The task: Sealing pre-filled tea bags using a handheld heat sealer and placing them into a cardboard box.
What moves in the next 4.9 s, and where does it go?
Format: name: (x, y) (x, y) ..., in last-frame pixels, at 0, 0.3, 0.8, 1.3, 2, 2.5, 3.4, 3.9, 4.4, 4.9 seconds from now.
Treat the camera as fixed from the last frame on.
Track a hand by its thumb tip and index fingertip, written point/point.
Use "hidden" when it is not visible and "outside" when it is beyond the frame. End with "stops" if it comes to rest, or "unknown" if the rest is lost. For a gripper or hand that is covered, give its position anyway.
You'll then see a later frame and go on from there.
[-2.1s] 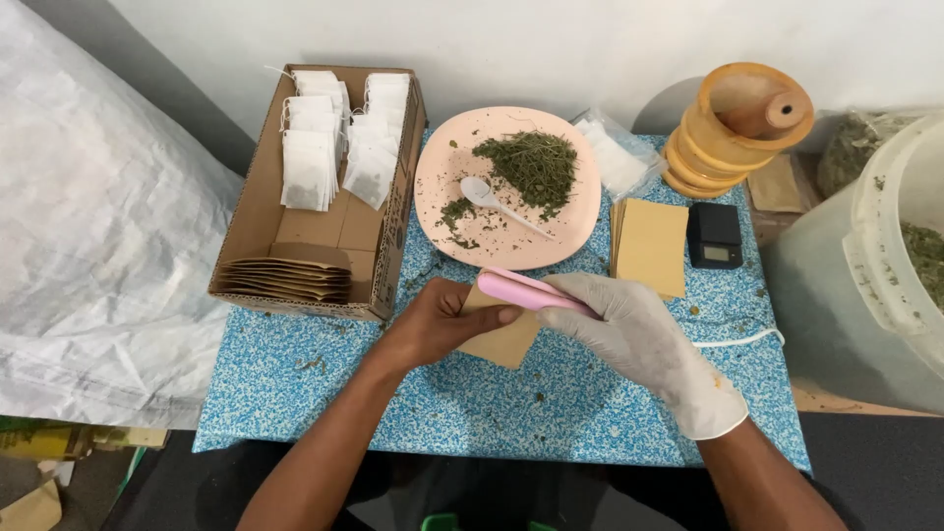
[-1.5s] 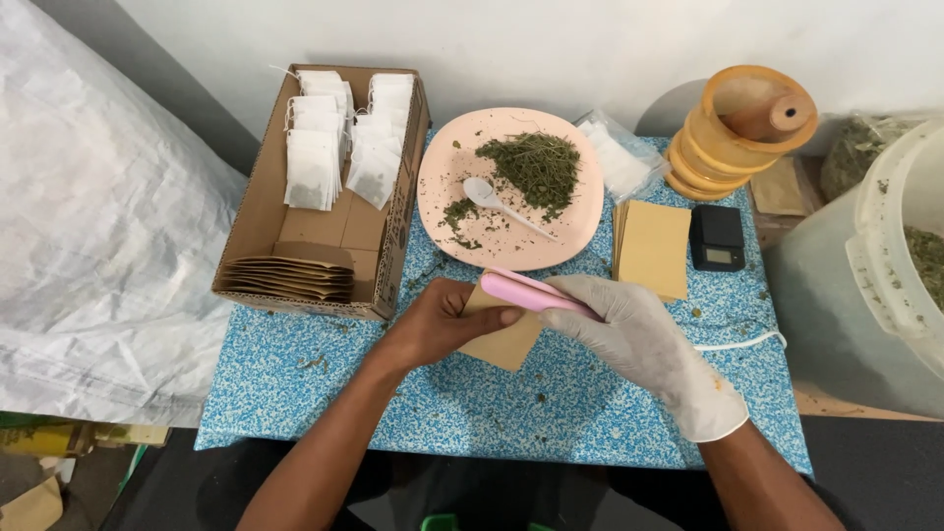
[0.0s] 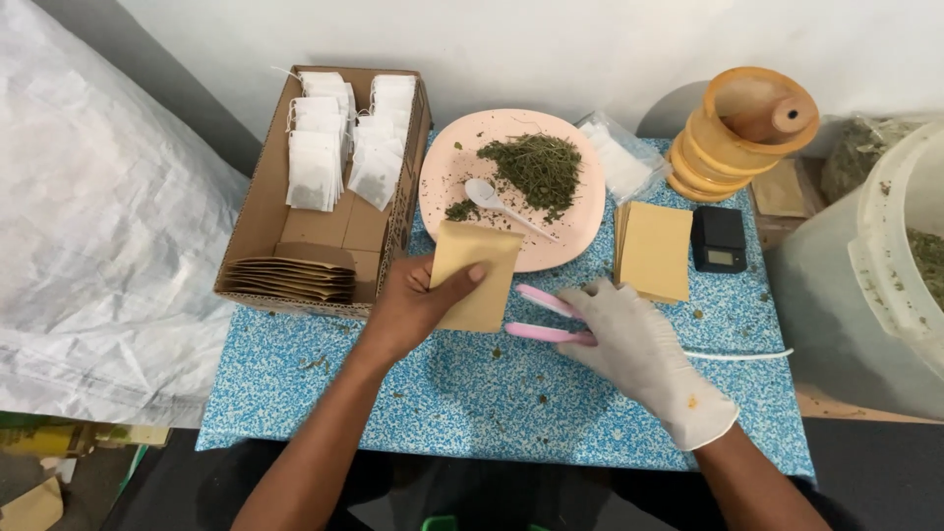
brown paper pouch: (475, 277) (494, 284) (501, 276) (510, 272) (533, 320) (518, 323) (304, 242) (313, 248) (308, 254) (319, 260)
left hand: (485, 270)/(483, 294) (494, 269)/(487, 313) (485, 267)/(496, 310) (505, 274)/(513, 313) (515, 294)/(529, 283) (496, 318)/(519, 306) (287, 231)/(304, 220) (296, 244)/(299, 234) (281, 248)/(297, 250) (320, 232)/(337, 235)
right hand: (560, 349)/(563, 299) (558, 346)/(562, 298) (542, 302)/(540, 280) (554, 286)/(553, 270) (561, 309)/(552, 289) (547, 318)/(532, 303) (573, 285)/(560, 273) (568, 289)/(554, 276) stops

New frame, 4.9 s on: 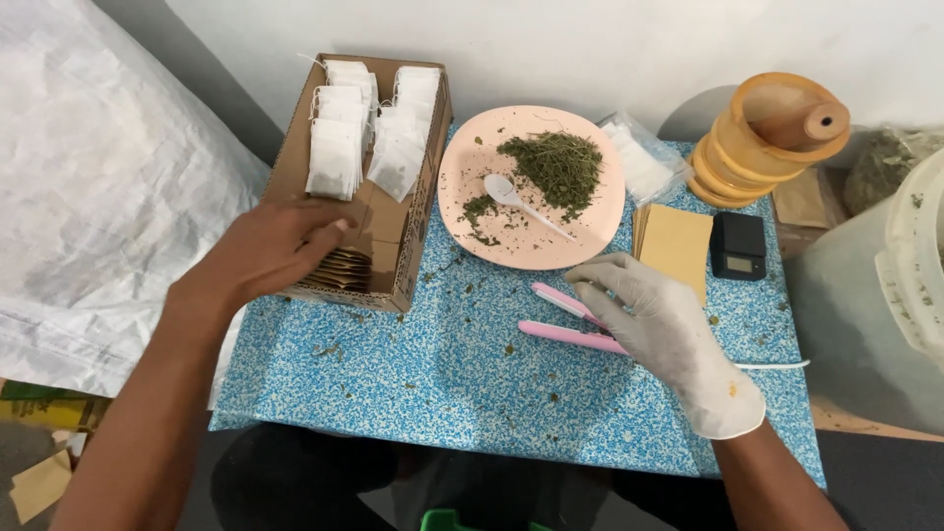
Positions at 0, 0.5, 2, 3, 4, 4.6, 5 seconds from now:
white filled tea bag: (332, 161) (332, 161) (338, 157) (553, 293) (547, 345) (550, 313) (557, 306)
left hand: (343, 221)/(357, 225) (357, 212)/(347, 256) (319, 148)/(314, 147) (539, 329)/(545, 318) (531, 313)/(541, 307) (530, 319)/(539, 312) (516, 285)/(520, 285)
right hand: (584, 287)/(566, 276) (580, 290)/(565, 279) (581, 287)/(567, 274) (568, 277)/(555, 257) (576, 278)/(562, 248) (561, 314)/(560, 301) (573, 303)/(569, 295)

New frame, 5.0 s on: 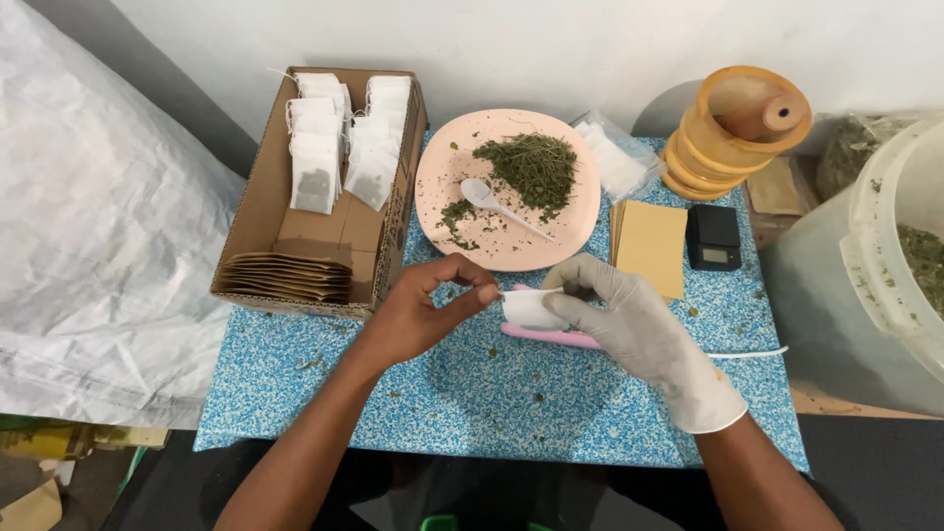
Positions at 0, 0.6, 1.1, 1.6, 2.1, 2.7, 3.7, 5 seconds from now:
pink handheld heat sealer: (558, 336) (558, 336) (558, 336) (552, 325) (550, 320) (561, 303) (540, 300) (528, 297)
white filled tea bag: (533, 308) (569, 302) (542, 322) (501, 291) (488, 286) (501, 301) (522, 321) (513, 317)
left hand: (492, 289)/(496, 289) (541, 357)/(529, 326) (536, 327)/(517, 247) (491, 302)/(478, 228) (478, 295)/(468, 226) (499, 315)/(491, 247) (510, 317)/(509, 250) (505, 313)/(473, 233)
right hand: (550, 304)/(545, 296) (584, 273)/(581, 257) (541, 298)/(540, 284) (560, 343)/(581, 289) (562, 350)/(565, 307) (578, 331)/(563, 288) (552, 324)/(541, 284) (544, 322)/(536, 287)

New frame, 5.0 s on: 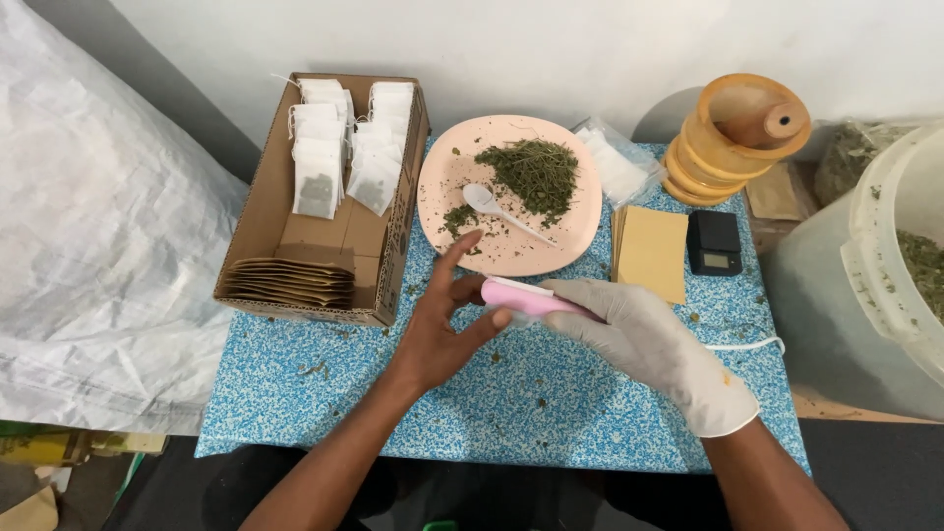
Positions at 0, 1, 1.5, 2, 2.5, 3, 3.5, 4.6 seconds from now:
left hand: (509, 316)/(476, 237) (506, 305)/(515, 304) (507, 307)/(508, 319) (508, 306)/(509, 322) (504, 306)/(510, 314) (502, 307)/(510, 307) (509, 315)/(517, 303) (517, 309)/(522, 296)
right hand: (547, 325)/(538, 290) (537, 315)/(532, 295) (531, 318)/(525, 303) (531, 318)/(526, 304) (529, 317)/(526, 295) (528, 324)/(527, 287) (535, 323)/(529, 283) (528, 317)/(532, 283)

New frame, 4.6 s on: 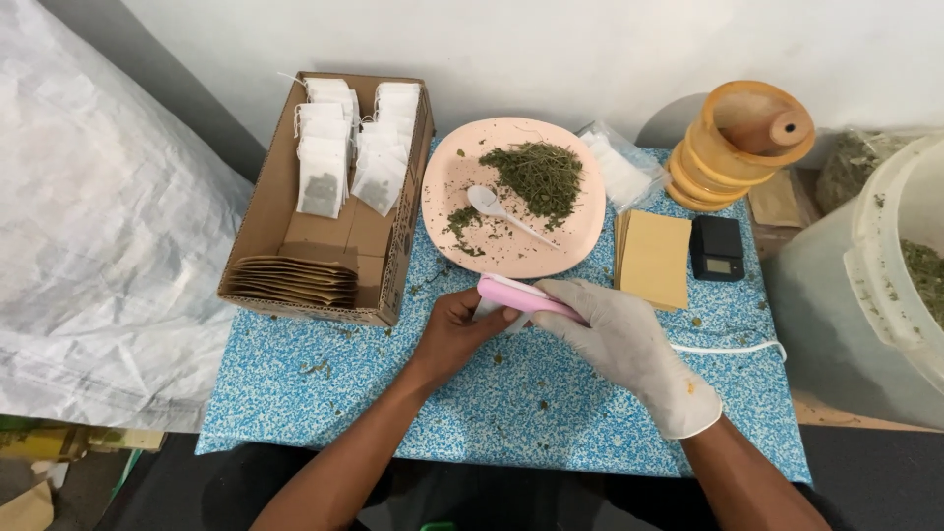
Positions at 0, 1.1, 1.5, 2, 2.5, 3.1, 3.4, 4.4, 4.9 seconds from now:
pink handheld heat sealer: (533, 299) (532, 299) (538, 289) (543, 287) (539, 290) (532, 300) (533, 300) (539, 290) (545, 285)
white filled tea bag: (506, 314) (507, 313) (515, 308) (520, 305) (514, 308) (506, 314) (507, 313) (513, 306) (522, 304)
left hand: (521, 311)/(526, 298) (518, 316)/(521, 309) (510, 304)/(518, 306) (504, 299)/(520, 303) (515, 314)/(523, 306) (527, 324)/(531, 310) (528, 327)/(531, 311) (529, 323)/(535, 308) (507, 295)/(521, 315)
right hand: (533, 319)/(537, 285) (530, 317)/(526, 296) (535, 306)/(533, 292) (545, 302)/(540, 290) (545, 303)/(536, 294) (533, 313)/(531, 295) (533, 310)/(531, 293) (545, 304)/(542, 288) (556, 299)/(546, 288)

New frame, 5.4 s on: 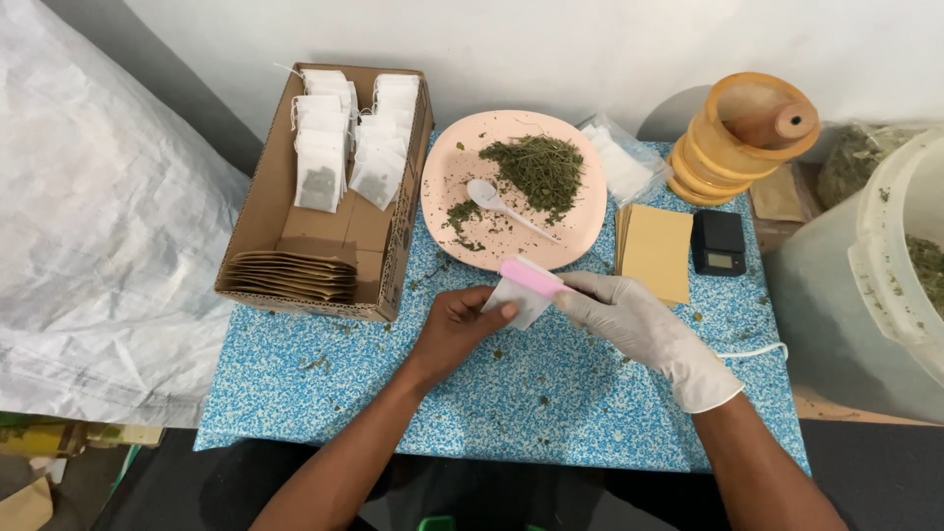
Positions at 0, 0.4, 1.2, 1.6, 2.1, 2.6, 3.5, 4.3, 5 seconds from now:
pink handheld heat sealer: (544, 282) (542, 284) (564, 262) (559, 268) stops
white filled tea bag: (518, 301) (518, 302) (541, 279) (531, 280) stops
left hand: (519, 306)/(529, 302) (508, 299)/(523, 301) (546, 264)/(552, 261) (546, 277)/(550, 261) (546, 282)/(550, 266) (545, 281)/(553, 270) (544, 284)/(552, 271) (545, 284)/(551, 271) (548, 296)/(552, 281)
right hand: (549, 295)/(540, 286) (549, 299)/(540, 291) (568, 284)/(575, 246) (567, 287)/(571, 246) (563, 289)/(566, 249) (564, 290)/(566, 251) (561, 293)/(563, 253) (560, 295)/(565, 259) (563, 289)/(569, 263)

